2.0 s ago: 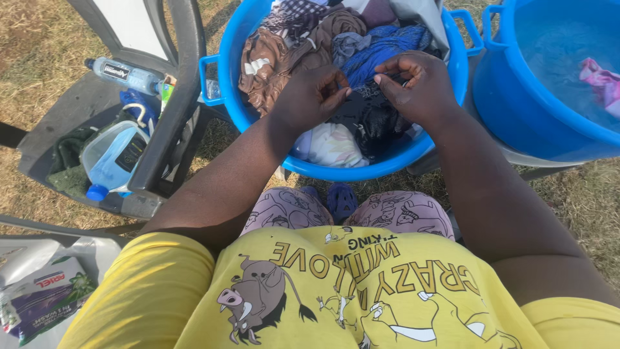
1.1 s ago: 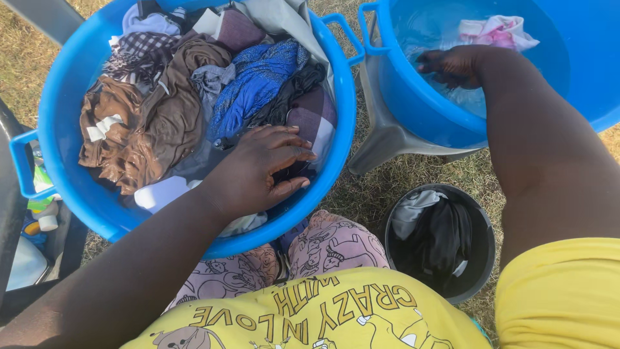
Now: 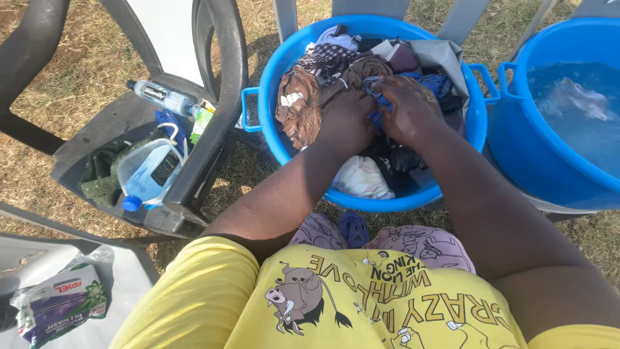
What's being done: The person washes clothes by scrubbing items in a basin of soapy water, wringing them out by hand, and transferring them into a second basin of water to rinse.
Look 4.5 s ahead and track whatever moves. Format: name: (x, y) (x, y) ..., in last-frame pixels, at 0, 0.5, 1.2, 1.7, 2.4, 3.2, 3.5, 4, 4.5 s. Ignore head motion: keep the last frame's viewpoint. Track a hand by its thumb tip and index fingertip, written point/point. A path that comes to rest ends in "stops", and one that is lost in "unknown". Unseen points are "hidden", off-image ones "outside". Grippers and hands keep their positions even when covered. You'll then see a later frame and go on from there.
brown garment: (339, 85) (359, 90) (359, 93) (364, 58) (348, 102) (376, 64) (348, 53) (428, 82) (402, 58)
left hand: (370, 121)/(373, 109) (349, 140)/(358, 130) (342, 92)/(341, 87) unknown
right hand: (384, 110)/(382, 88) (369, 130)/(371, 123) (363, 110)/(372, 84) (421, 81)/(430, 64) (355, 136)/(355, 114) (371, 35)/(374, 30) (371, 92)/(356, 59) (387, 69)/(379, 53) (403, 61)/(382, 57)

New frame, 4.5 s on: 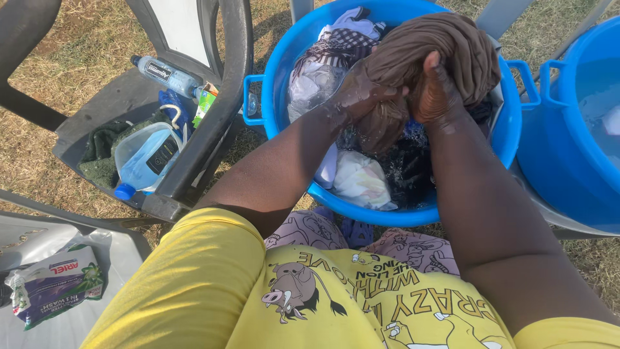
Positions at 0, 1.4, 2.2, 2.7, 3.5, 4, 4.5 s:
brown garment: (431, 58) (477, 81) outside outside outside stops
lavender-white shirt with dark trim: (353, 23) (353, 23) (353, 23) (353, 23) (353, 23) (373, 89) (437, 15)
left hand: (402, 92)/(405, 63) (426, 112)/(414, 48) (427, 136)/(427, 89) (556, 185)/(595, 140) (307, 82)/(305, 78) (406, 125)/(412, 112) (366, 86)/(355, 43)
right hand: (425, 60)/(403, 54) (403, 81)/(405, 49) (511, 87)/(484, 67) (579, 126)/(570, 127) (338, 118)/(341, 103) (370, 88)/(372, 82) outside

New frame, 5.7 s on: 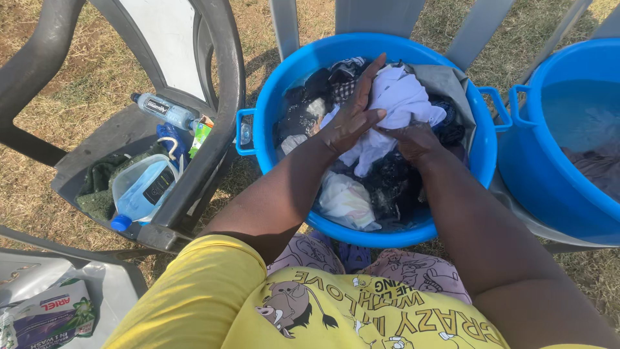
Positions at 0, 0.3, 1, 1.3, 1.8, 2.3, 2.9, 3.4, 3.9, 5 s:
lavender-white shirt with dark trim: (395, 109) (421, 103) (397, 113) (418, 97) (333, 74) (384, 79) (444, 65) outside (610, 163) (610, 163)
dark grey garment: (338, 142) (338, 142) (338, 142) (338, 142) (338, 142) (338, 142) (338, 142) (338, 142) (338, 142) (362, 130)
left hand: (385, 113)/(384, 59) (384, 108)/(382, 90) (407, 117)/(398, 87) (400, 151)/(391, 84) (365, 89)/(367, 71) (384, 121)/(379, 91) (439, 132)/(420, 76) (476, 200)/(502, 166) (449, 179)/(469, 160) (374, 104)/(379, 100)
right hand: (378, 131)/(389, 82) (425, 107)/(433, 64) (375, 117)/(370, 93) (393, 111)/(396, 75) (371, 153)/(356, 130) (358, 142)/(353, 138) (405, 122)/(397, 114) (586, 150)/(573, 152) (521, 155)/(523, 149) (366, 133)/(366, 119)

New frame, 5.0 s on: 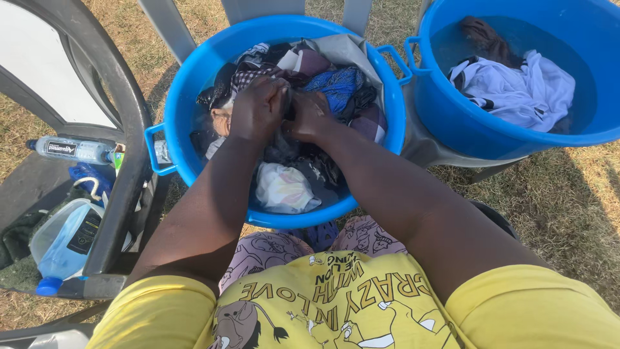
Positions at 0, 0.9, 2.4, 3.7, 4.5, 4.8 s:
dark grey garment: (283, 121) (287, 96) (267, 112) (278, 112) (293, 109) (317, 92)
left hand: (280, 94)/(285, 87) (251, 94)/(248, 69) (267, 101)/(255, 67) (298, 103)/(282, 76) (317, 106)/(296, 80) (325, 133)/(287, 66)
right hand: (291, 121)/(287, 108) (311, 83)/(332, 55) (295, 95)/(290, 98) (295, 135)/(279, 91) (287, 119)/(292, 93) (308, 94)/(305, 74)

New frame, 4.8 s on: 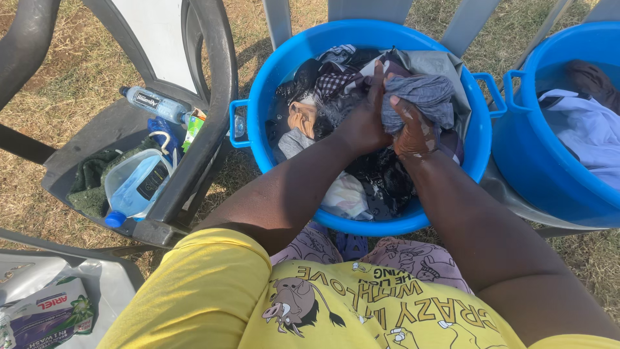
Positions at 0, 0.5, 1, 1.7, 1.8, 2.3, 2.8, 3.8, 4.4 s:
dark grey garment: (418, 100) (386, 75) (382, 69) (609, 121) outside outside (580, 146) stops
tan garment: (302, 117) (302, 117) (302, 117) (302, 117) (302, 117) (302, 117) (302, 117) (390, 97) (309, 74)
left hand: (403, 141)/(386, 70) (395, 125)/(397, 117) (394, 107)/(389, 91) (452, 146)/(424, 108) (474, 157)/(442, 113) (534, 212)/(584, 167) (421, 147)/(432, 117) (357, 113)/(364, 96) (294, 56)/(281, 34)
right hand: (398, 100)/(398, 81) (391, 110)/(383, 101) (364, 132)/(360, 127) (445, 135)/(469, 103) (482, 136)/(503, 114) (616, 142)/(616, 140) (421, 132)/(432, 116) (401, 97)/(393, 85) (326, 143)/(336, 126)

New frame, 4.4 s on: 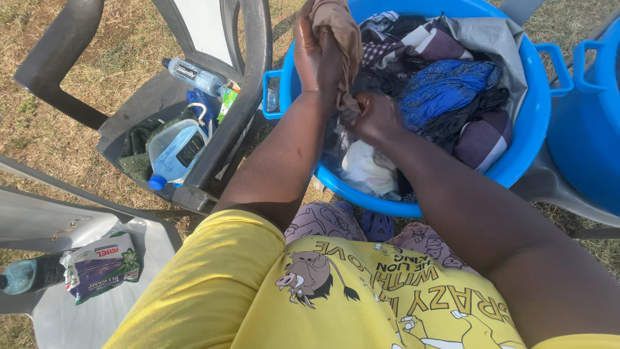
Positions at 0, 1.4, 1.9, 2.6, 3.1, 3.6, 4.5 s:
tan garment: (339, 44) (393, 55) (402, 58) (511, 69) outside outside hidden
light grey cloth: hidden (391, 97) (405, 96) (491, 95) outside outside hidden
stained white cloth: (368, 168) (368, 168) (368, 168) (368, 168) (368, 168) (368, 168) (418, 109)
left hand: (324, 25)/outside (398, 67)/(390, 47) (422, 80)/(418, 59) (471, 113)/(437, 65) (607, 197)/(615, 132) (430, 112)/(429, 97) (400, 99)/(394, 73)
right hand: (352, 118)/(363, 101) (401, 87)/(379, 86) (372, 123)/(371, 106) (438, 102)/(460, 79) outside (440, 104)/(444, 96) (480, 66)/(492, 54)

